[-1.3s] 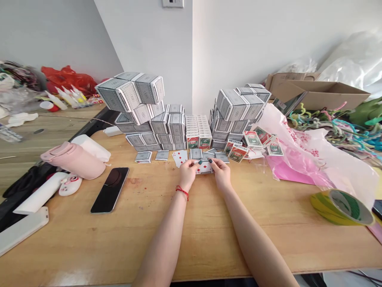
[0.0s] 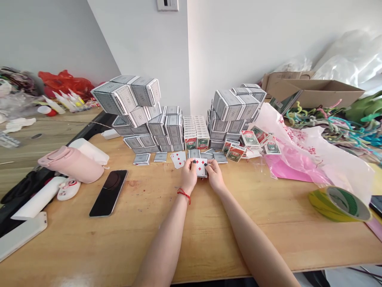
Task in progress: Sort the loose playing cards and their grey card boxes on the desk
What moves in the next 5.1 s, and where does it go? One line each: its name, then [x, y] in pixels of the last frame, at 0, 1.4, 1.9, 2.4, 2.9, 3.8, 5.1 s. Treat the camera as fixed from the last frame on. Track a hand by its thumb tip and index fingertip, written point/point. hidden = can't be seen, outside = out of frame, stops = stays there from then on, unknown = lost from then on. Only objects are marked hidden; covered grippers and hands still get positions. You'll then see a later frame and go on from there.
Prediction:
left hand: [195, 163]/[197, 161] [199, 162]/[198, 171] [197, 166]/[195, 170] [200, 167]/[200, 168] [202, 166]/[201, 168] [201, 164]/[200, 165] [198, 164]/[198, 155]
right hand: [205, 165]/[207, 165] [207, 166]/[205, 166] [202, 167]/[204, 168] [199, 171]/[202, 171] [200, 171]/[204, 172] [201, 166]/[203, 170] [202, 166]/[201, 168]

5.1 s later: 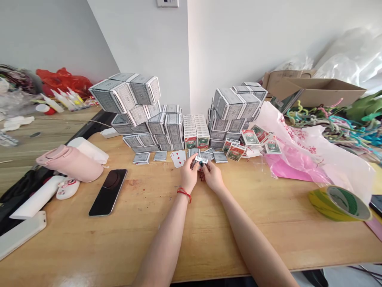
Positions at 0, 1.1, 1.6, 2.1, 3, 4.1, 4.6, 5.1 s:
red diamond playing card with grey back: [201, 162] [202, 165] [203, 166] [205, 165] [212, 162] [213, 162] [208, 166] [207, 165]
red diamond playing card with grey back: hidden hidden hidden [194, 160] [196, 160] [204, 163] hidden hidden
left hand: [198, 163]/[198, 155] [195, 164]/[198, 158] [198, 164]/[203, 159] [191, 160]/[190, 156] [193, 161]/[193, 158] [211, 173]/[204, 159] [208, 172]/[206, 159] [206, 172]/[206, 157]
right hand: [202, 165]/[201, 167] [206, 161]/[203, 164] [206, 162]/[202, 165] [209, 159]/[202, 161] [220, 157]/[211, 155] [217, 157]/[212, 156] [209, 161]/[208, 157] [209, 160]/[208, 158]

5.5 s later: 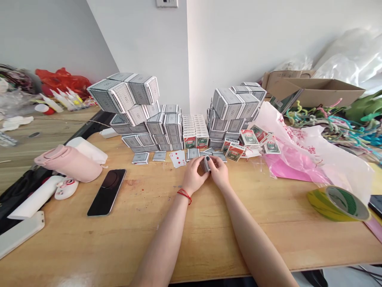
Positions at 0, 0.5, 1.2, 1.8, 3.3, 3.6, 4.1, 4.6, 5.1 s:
right hand: [209, 160]/[208, 158] [208, 161]/[213, 157] [208, 161]/[213, 156] [208, 162]/[211, 157] [206, 161]/[205, 157] [205, 161]/[203, 160] [201, 166]/[202, 160] [203, 166]/[204, 161] [208, 162]/[207, 160]

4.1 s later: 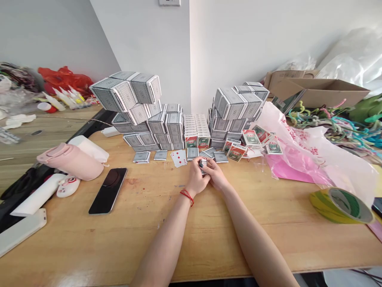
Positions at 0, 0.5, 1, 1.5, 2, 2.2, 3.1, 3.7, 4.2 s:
left hand: [207, 174]/[203, 160] [209, 173]/[203, 160] [209, 173]/[209, 157] [209, 174]/[210, 158] [210, 175]/[207, 159] [210, 175]/[207, 159] [200, 160]/[203, 159] [200, 167]/[204, 166] [206, 173]/[205, 157]
right hand: [202, 166]/[203, 160] [204, 166]/[205, 161] [210, 162]/[208, 160] [209, 164]/[205, 162] [209, 164]/[204, 162] [209, 165]/[205, 162] [206, 165]/[211, 155] [200, 171]/[207, 153] [206, 170]/[209, 155]

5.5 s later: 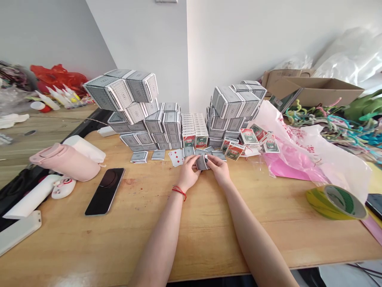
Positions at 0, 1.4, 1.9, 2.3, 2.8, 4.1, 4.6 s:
right hand: [207, 161]/[206, 155] [207, 160]/[202, 162] [205, 162]/[201, 163] [204, 164]/[201, 161] [204, 165]/[202, 163] [205, 165]/[203, 164] [206, 163]/[205, 166]

